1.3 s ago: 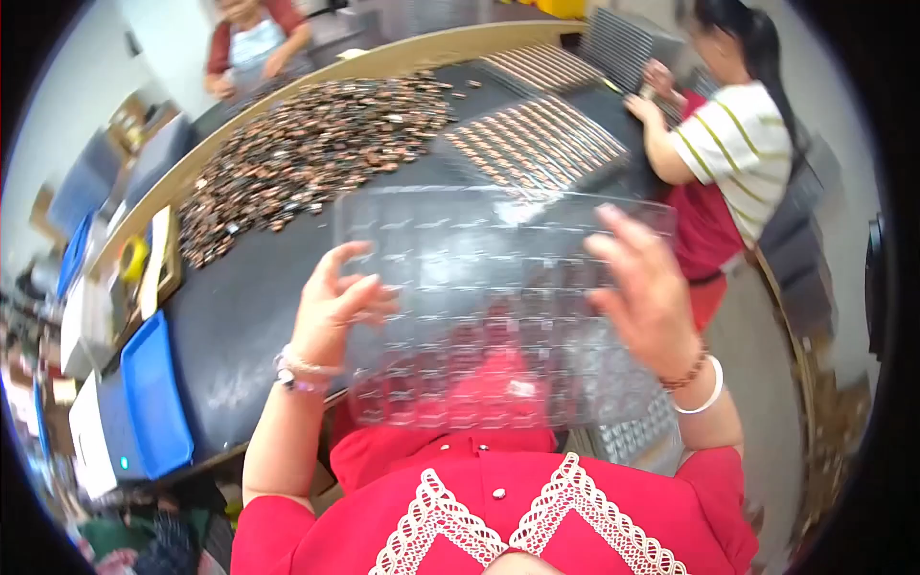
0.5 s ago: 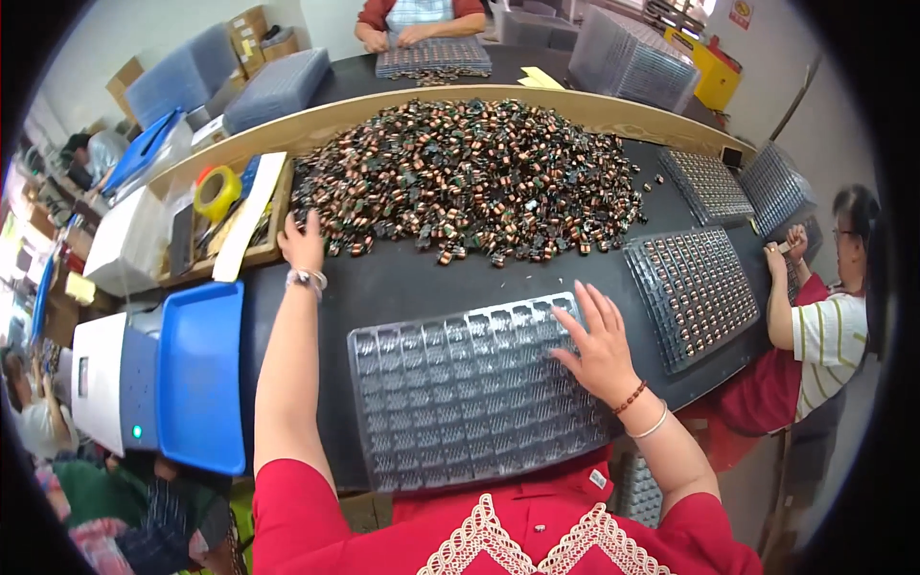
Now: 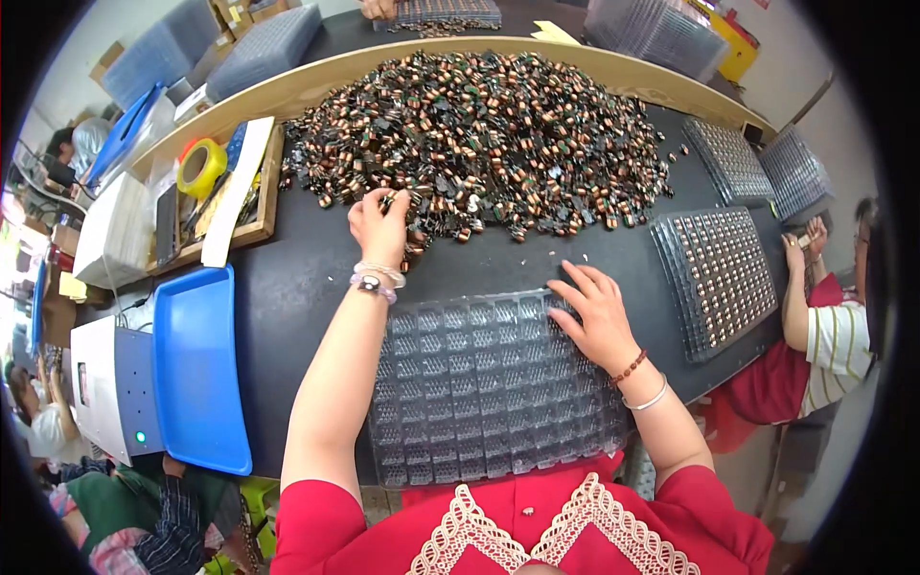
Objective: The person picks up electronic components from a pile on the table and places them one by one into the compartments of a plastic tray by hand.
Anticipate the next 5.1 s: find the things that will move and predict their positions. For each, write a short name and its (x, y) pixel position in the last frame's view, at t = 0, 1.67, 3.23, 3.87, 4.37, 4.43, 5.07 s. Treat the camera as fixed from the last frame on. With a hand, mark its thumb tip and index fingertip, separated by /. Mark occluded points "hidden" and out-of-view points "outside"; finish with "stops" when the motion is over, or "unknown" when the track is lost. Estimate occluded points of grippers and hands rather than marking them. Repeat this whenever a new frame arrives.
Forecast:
clear plastic compartment tray: (496, 385) (504, 409) stops
copper coil component: hidden (381, 267) (359, 288) (391, 343) (381, 341) (384, 346) hidden
left hand: (405, 194)/(385, 192) (356, 232)/(359, 205) (364, 304)/(363, 288) (387, 353)/(385, 339) (383, 357)/(381, 340) (385, 358)/(382, 341) (384, 357)/(391, 344)
right hand: (556, 313)/(557, 285) (534, 348)/(529, 325) (507, 277)/(512, 265) (523, 271)/(517, 266) stops

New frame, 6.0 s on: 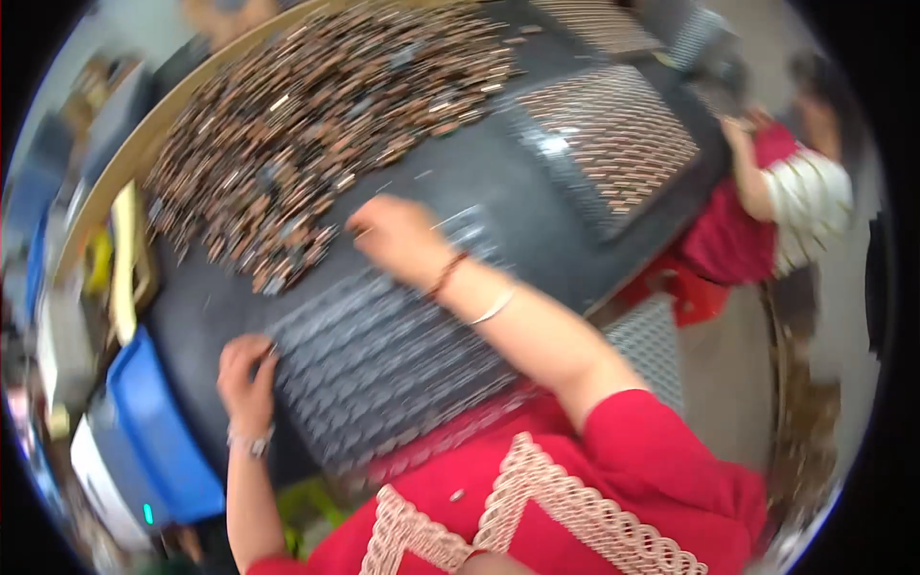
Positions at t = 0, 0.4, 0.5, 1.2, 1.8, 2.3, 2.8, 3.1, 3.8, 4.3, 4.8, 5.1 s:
copper coil component: (355, 230) (362, 236) (365, 232) (354, 301) (373, 286) stops
copper coil component: hidden hidden hidden (252, 296) (265, 307) (285, 344) (298, 338) stops
copper coil component: hidden hidden hidden hidden hidden hidden hidden hidden (272, 277) (277, 300) (313, 317) (316, 322)
copper coil component: hidden hidden hidden hidden hidden (321, 211) (337, 194) (356, 206) (367, 255) (375, 270) stops
left hand: (271, 358)/(266, 349) (303, 388)/(276, 350) (299, 380)/(279, 346) (250, 297)/(244, 276) (279, 313)/(264, 293) (298, 348)/(284, 328) (310, 353)/(301, 330) (308, 352)/(305, 338) (268, 292)/(260, 273) (285, 311)/(272, 294) (321, 323)/(311, 311) (289, 296)/(284, 282)
right hand: (365, 235)/(359, 225) (371, 234)/(376, 227) (376, 231)/(379, 224) (378, 294)/(370, 285) (404, 284)/(389, 275) (335, 214)/(316, 206) (338, 206)/(329, 189) (352, 217)/(358, 202) (368, 249)/(354, 244) (377, 275)/(368, 265) (379, 270)/(370, 257) (389, 274)/(376, 254)

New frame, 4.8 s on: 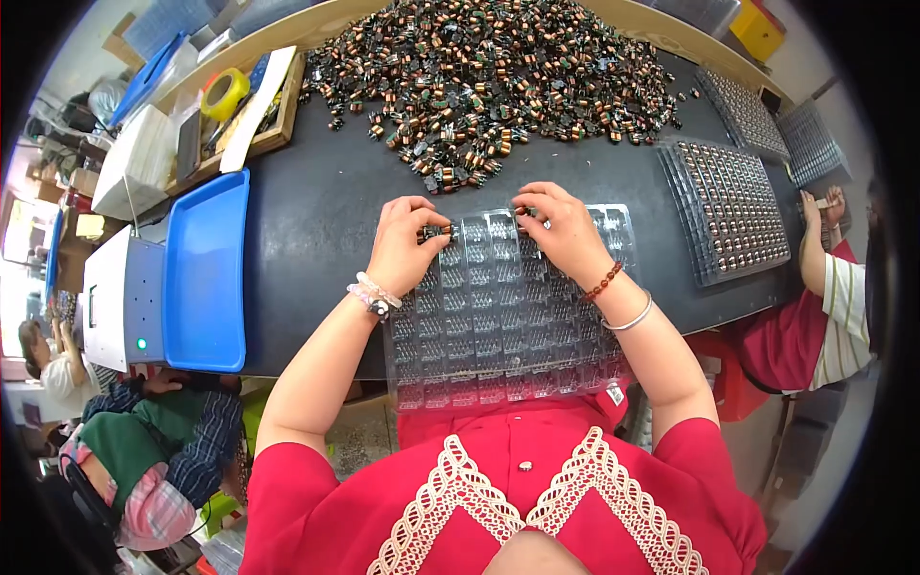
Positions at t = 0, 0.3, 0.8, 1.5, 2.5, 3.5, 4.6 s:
copper coil component: (523, 211) (523, 216) hidden hidden (550, 231) hidden (539, 242)
copper coil component: hidden hidden (445, 174) (478, 229) (484, 222) stops
copper coil component: hidden hidden hidden hidden (421, 216) hidden (512, 221)
left hand: (445, 239)/(440, 225) (431, 200)/(433, 186) (436, 183)/(436, 171) (467, 222)/(467, 221) (429, 204)/(421, 207) (492, 230)/(492, 227) (379, 176)/(397, 165)
right hand: (523, 218)/(519, 204) (527, 226)/(525, 203) (538, 224)/(528, 209) (553, 229)/(546, 208) (549, 240)/(553, 224) (524, 222)/(526, 208) (543, 246)/(540, 234)

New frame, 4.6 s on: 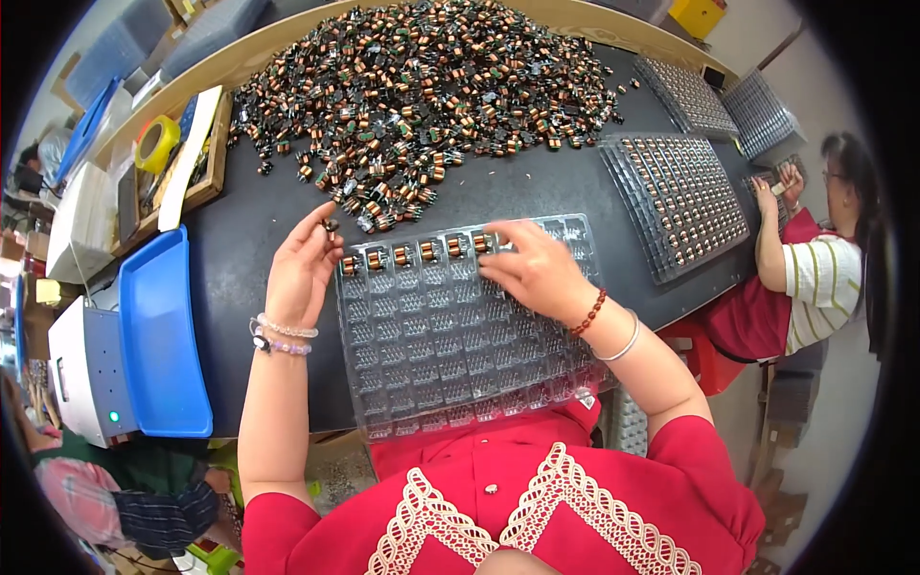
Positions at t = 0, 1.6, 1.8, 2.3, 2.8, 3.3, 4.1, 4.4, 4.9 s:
copper coil component: (331, 226) (351, 292) stops
copper coil component: hidden (456, 232) (455, 232) (457, 235) (460, 230) (486, 237) (468, 256) (462, 272) (457, 275)
copper coil component: hidden hidden hidden hidden hidden (355, 207) (369, 269) stops
left hand: (312, 221)/(330, 205) (353, 307)/(346, 288) (350, 302)/(347, 284) (354, 304)/(352, 289) (352, 303)/(348, 273) (351, 224)/(351, 200) (368, 286)/(365, 254) (376, 287)/(371, 252) (361, 283)/(359, 246)
right hand: (489, 269)/(485, 258) (458, 240)/(450, 228) (456, 236)/(452, 227) (454, 240)/(450, 232) (462, 228)/(452, 215) (468, 251)/(473, 241) (469, 266)/(470, 252) (462, 280)/(460, 260) (475, 280)/(460, 259)

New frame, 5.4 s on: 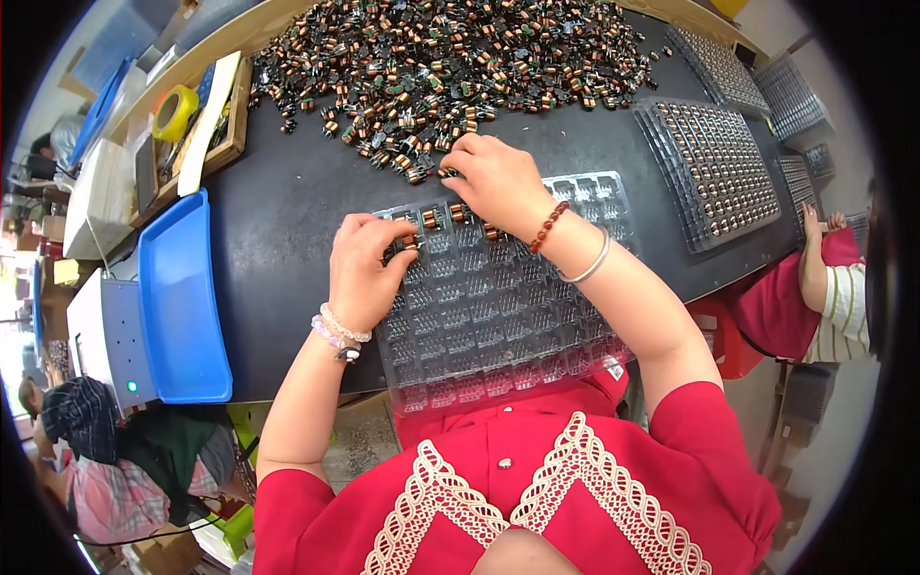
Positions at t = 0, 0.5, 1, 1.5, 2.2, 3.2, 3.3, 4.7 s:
copper coil component: (447, 171) (447, 168) hidden hidden (491, 234) (463, 225) stops
copper coil component: hidden hidden hidden (382, 179) (420, 171) (445, 230) stops
copper coil component: hidden hidden hidden hidden hidden (387, 194) (384, 205) (389, 265)
copper coil component: hidden hidden hidden hidden hidden (476, 129) (474, 131) (525, 225)
left hand: (411, 254)/(413, 229) (406, 264)/(410, 243) (395, 176)/(387, 177) (386, 185)/(384, 177) (410, 184)/(404, 167) (377, 209)/(374, 199) (377, 217)/(374, 207) (395, 219)/(392, 197)
right hand: (448, 180)/(449, 169) (453, 174)/(452, 163) (472, 193)/(472, 185) (469, 229)/(471, 214) (496, 233)/(481, 218) (475, 154)/(477, 143) (475, 153)/(478, 144) (531, 238)/(526, 222)

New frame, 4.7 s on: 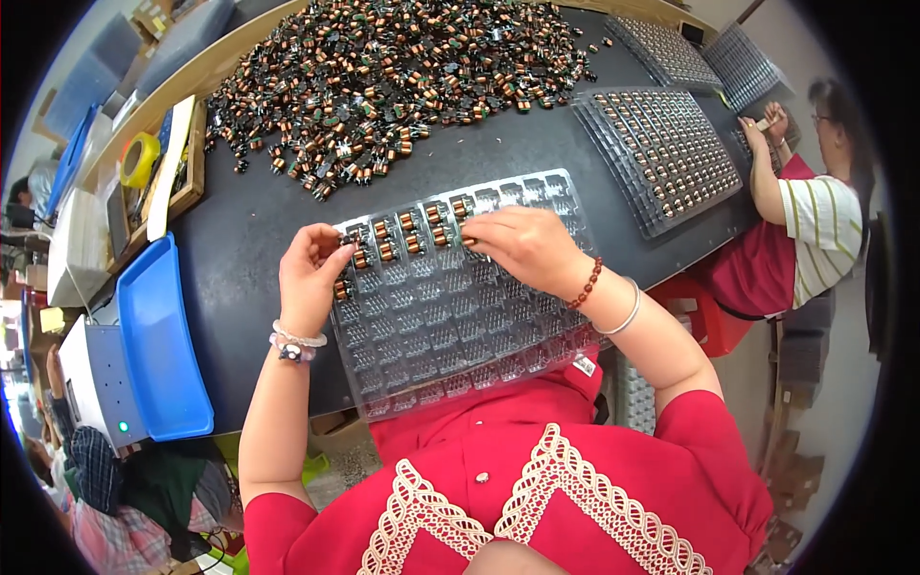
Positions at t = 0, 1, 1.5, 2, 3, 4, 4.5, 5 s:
copper coil component: (469, 237) (475, 255) stops
copper coil component: (349, 239) (367, 286) (369, 283) (369, 283) (369, 283) hidden hidden hidden
copper coil component: hidden hidden (327, 187) (323, 225) (399, 275) hidden hidden hidden
left hand: (346, 246)/(340, 226) (363, 283)/(359, 273) (328, 197)/(319, 181) (327, 231)/(320, 222) (376, 236)/(371, 229) (415, 265)/(410, 252) (412, 272)/(406, 265) (406, 258)/(401, 246)
right hand: (476, 249)/(468, 234) (412, 204)/(406, 191) (446, 247)/(438, 234) (452, 269)/(449, 252) (445, 166)/(439, 153) (447, 231)/(442, 215) (460, 240)/(455, 226) (471, 246)/(462, 230)

